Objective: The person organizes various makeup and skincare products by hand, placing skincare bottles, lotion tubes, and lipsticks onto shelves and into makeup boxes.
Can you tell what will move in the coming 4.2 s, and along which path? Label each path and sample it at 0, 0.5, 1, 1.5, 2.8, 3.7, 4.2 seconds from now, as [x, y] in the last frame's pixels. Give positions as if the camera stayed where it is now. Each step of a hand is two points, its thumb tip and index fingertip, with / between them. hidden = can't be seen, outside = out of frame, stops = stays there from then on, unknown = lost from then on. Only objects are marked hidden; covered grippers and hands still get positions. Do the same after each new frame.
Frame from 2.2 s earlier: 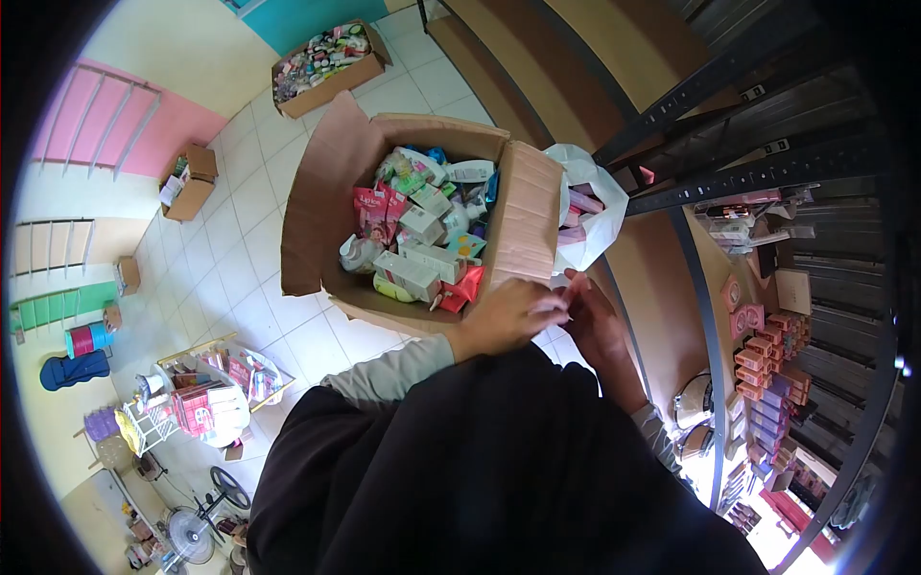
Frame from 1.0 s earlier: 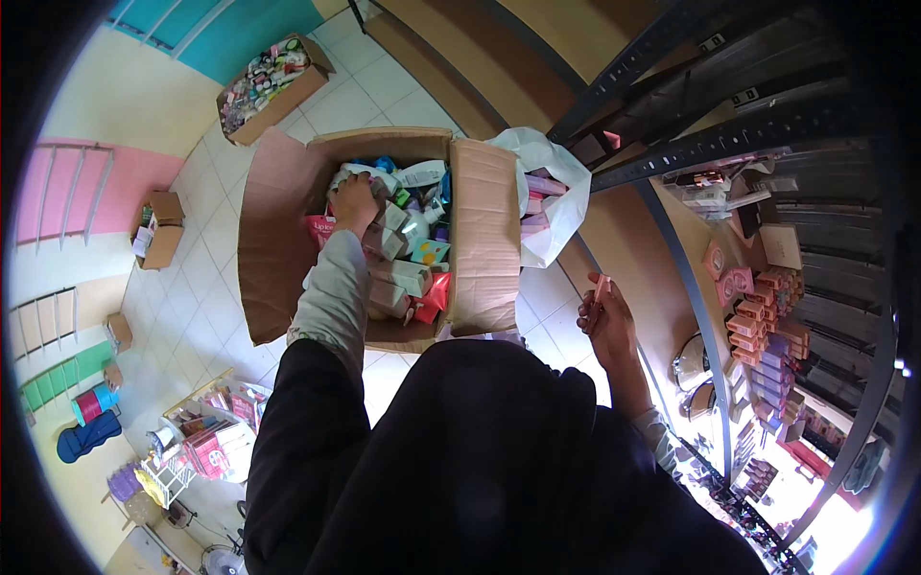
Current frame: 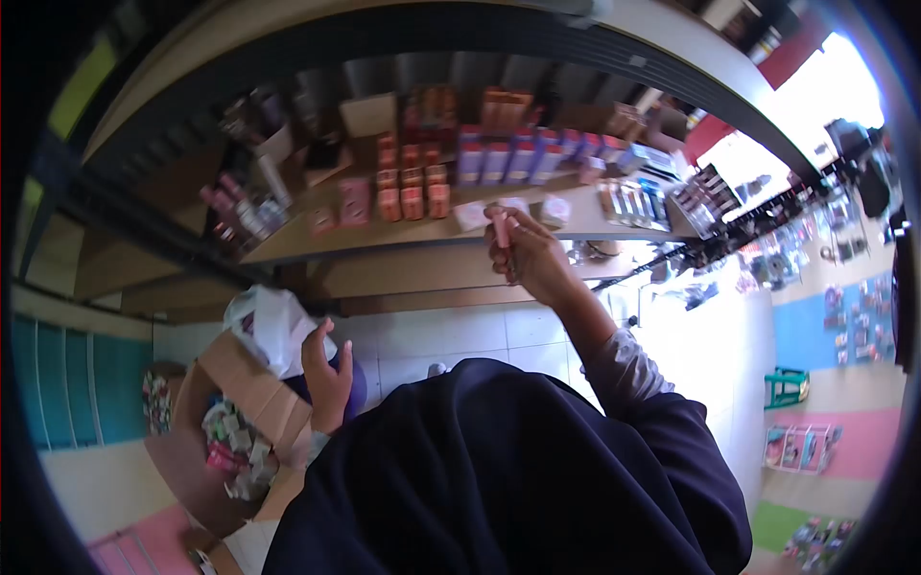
small pink lipstick tube: [501, 230] [741, 198] [724, 192] [712, 201] hidden hidden hidden
white pump bottle with pink label: hidden hidden hidden hidden [224, 492] [170, 477] [278, 404]
left hand: [345, 344]/[328, 322] [477, 325]/[468, 299] [485, 331]/[476, 305] [478, 334]/[468, 309] [232, 491]/[218, 487] [182, 487]/[163, 478] [296, 407]/[282, 383]
right hand: [513, 217]/[493, 216] [739, 198]/[744, 191] [724, 196]/[724, 187] [713, 200]/[714, 195] [268, 383]/[256, 380] [249, 421]/[235, 407] [314, 408]/[295, 372]

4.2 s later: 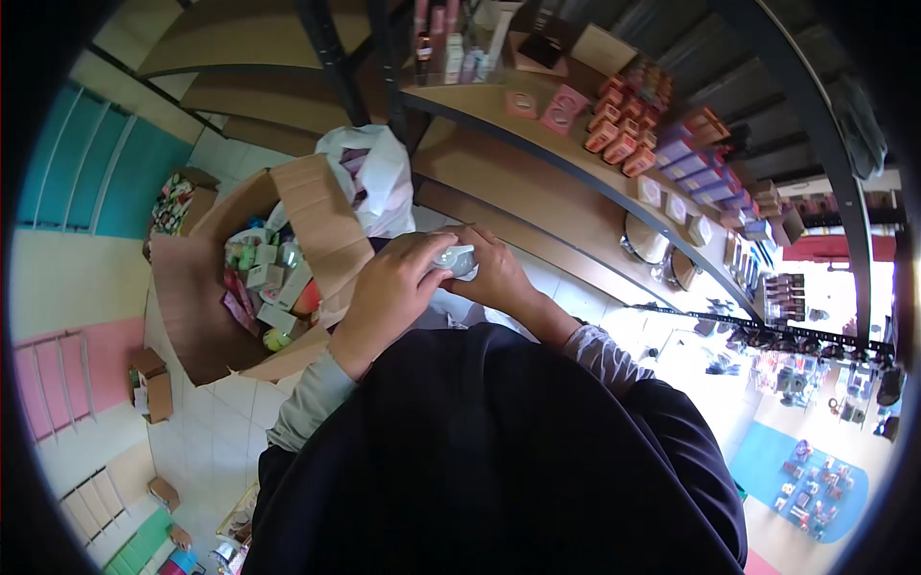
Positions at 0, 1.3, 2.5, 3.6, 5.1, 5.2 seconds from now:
white pump bottle with pink label: [455, 260] [614, 228] stops
white pump bottle with pink label: hidden hidden hidden hidden [307, 285] [341, 292]
left hand: [449, 273]/[453, 237] [472, 363]/[455, 340] [396, 377]/[369, 364] [298, 258]/[294, 242] [279, 299]/[276, 228] [316, 305]/[324, 226]
right hand: [444, 282]/[446, 233] [611, 236]/[622, 223] [553, 282]/[549, 275] [372, 247]/[370, 242] [348, 317]/[334, 225] [366, 337]/[358, 249]

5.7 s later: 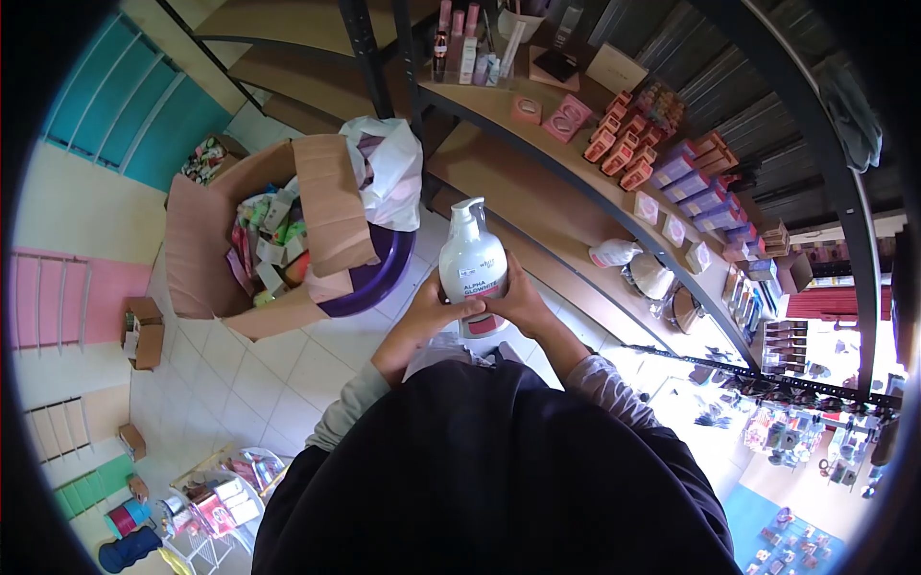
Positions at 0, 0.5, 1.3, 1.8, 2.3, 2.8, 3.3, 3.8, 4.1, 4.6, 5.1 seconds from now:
white pump bottle with pink label: [473, 270] [522, 311] [609, 217] [623, 226] stops
left hand: [479, 308]/[467, 261] [527, 333]/[520, 300] [445, 333]/[424, 312] [446, 333]/[426, 314] [448, 330]/[428, 308] [394, 324]/[368, 302] [257, 279]/[251, 273] [263, 265]/[263, 264] [261, 251]/[252, 244] [259, 243]/[254, 239] [254, 238]/[247, 227]
right hand: [466, 303]/[487, 254] [547, 326]/[528, 285] [603, 203]/[615, 185] [634, 213]/[645, 199] [628, 216]/[637, 200] [520, 309]/[513, 288] [508, 283]/[504, 261] [451, 264]/[446, 243] [453, 264]/[452, 244] [455, 279]/[455, 259] [449, 293]/[450, 273]

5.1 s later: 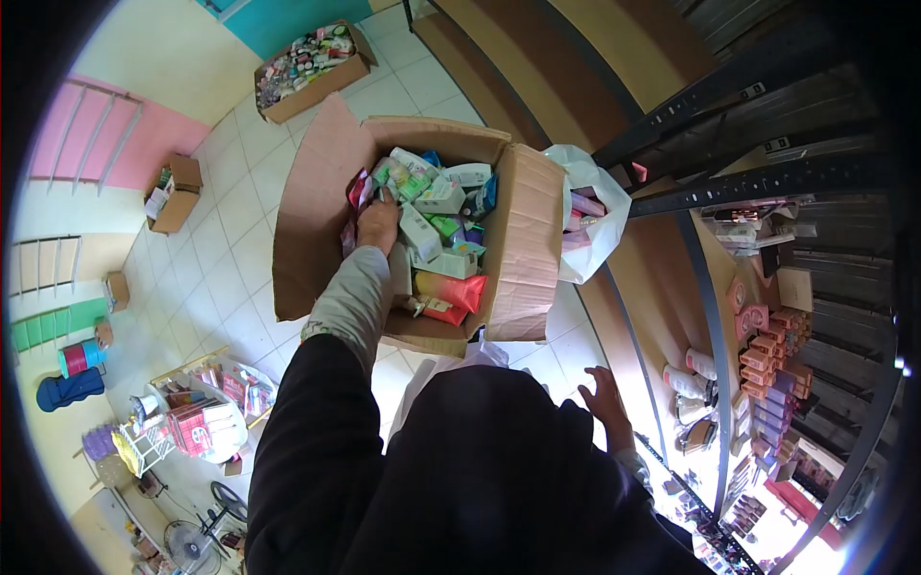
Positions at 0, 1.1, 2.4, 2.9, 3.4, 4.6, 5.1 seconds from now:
white pump bottle with pink label: hidden [646, 429] [717, 334] [718, 347] [715, 347] [710, 356] [710, 356]
left hand: [388, 208]/[382, 188] [597, 432]/[642, 398] [512, 398]/[506, 380] [521, 385]/[516, 367] [524, 384]/[520, 365] [540, 421]/[537, 400] [433, 321]/[431, 300]
right hand: [579, 389]/[586, 370] [644, 444]/[655, 406] [721, 333]/[736, 329] [734, 339]/[747, 338] [733, 341]/[745, 340] [629, 372]/[638, 354] [621, 353]/[627, 335]

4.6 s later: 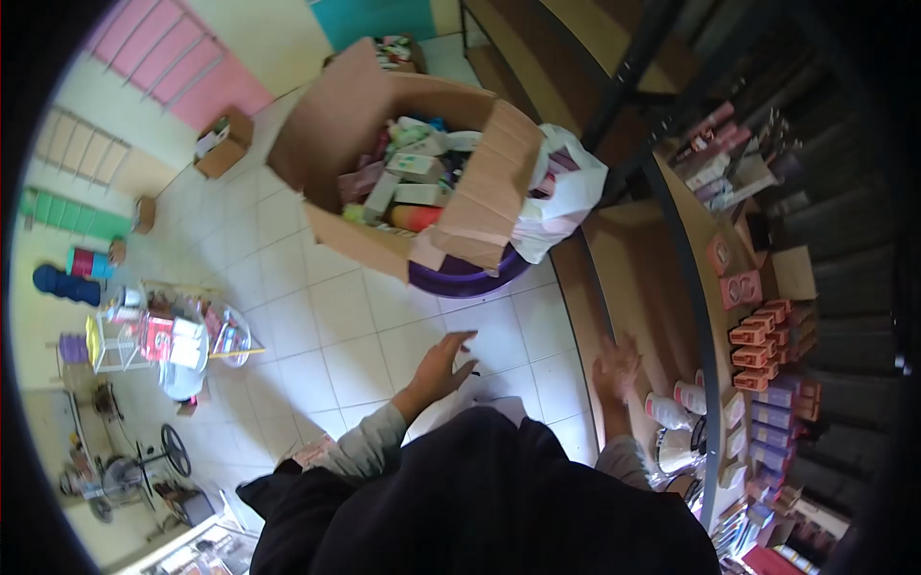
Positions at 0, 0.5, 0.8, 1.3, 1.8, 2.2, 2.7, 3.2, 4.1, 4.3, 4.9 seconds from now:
red and orange lotion tube: [414, 217] [417, 218] [441, 227] [417, 198] [457, 128] [543, 291] [598, 442] [582, 473] [618, 489] stops
left hand: [475, 364]/[474, 333] [388, 214]/[391, 193] [428, 214]/[435, 212] [415, 191]/[424, 182] [445, 114]/[455, 103] [549, 298]/[566, 247] [592, 454]/[597, 429] [491, 402]/[500, 374] [512, 328]/[518, 311] [510, 332]/[516, 315] [513, 342]/[523, 326]
right hand: [598, 360]/[610, 336] [572, 279]/[578, 253] [534, 232]/[538, 206] [527, 237]/[535, 212] [457, 203]/[494, 158] [501, 332]/[537, 298] [549, 440]/[596, 425] [563, 459]/[581, 466] [616, 479]/[618, 490] stops

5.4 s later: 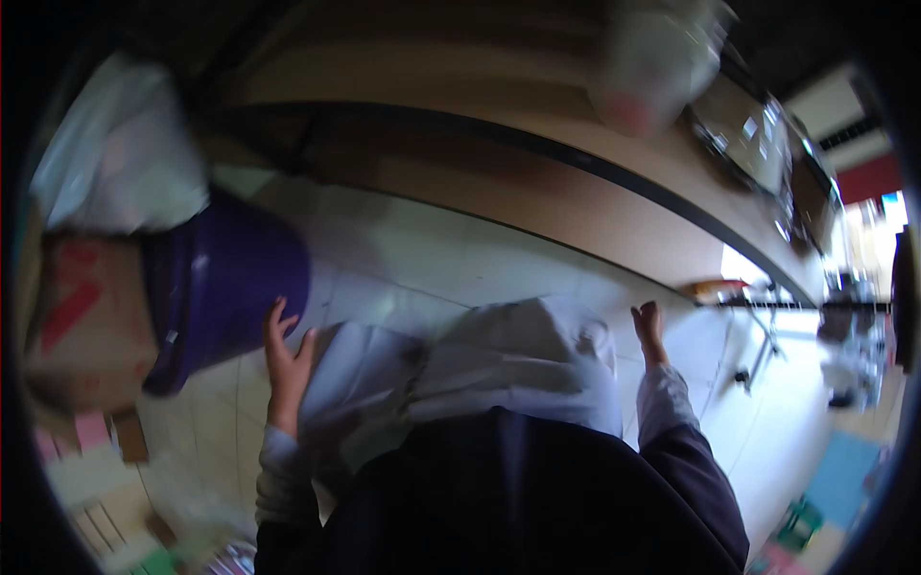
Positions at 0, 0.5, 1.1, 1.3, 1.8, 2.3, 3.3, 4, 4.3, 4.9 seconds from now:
white carton with orange stripe: hidden hidden hidden hidden hidden [61, 319] hidden outside [540, 27] [554, 40]
left hand: [310, 332]/[283, 301] [86, 435]/[62, 441] [70, 426]/[47, 421] unknown
right hand: [630, 310]/[641, 308] [326, 254]/[326, 238] unknown

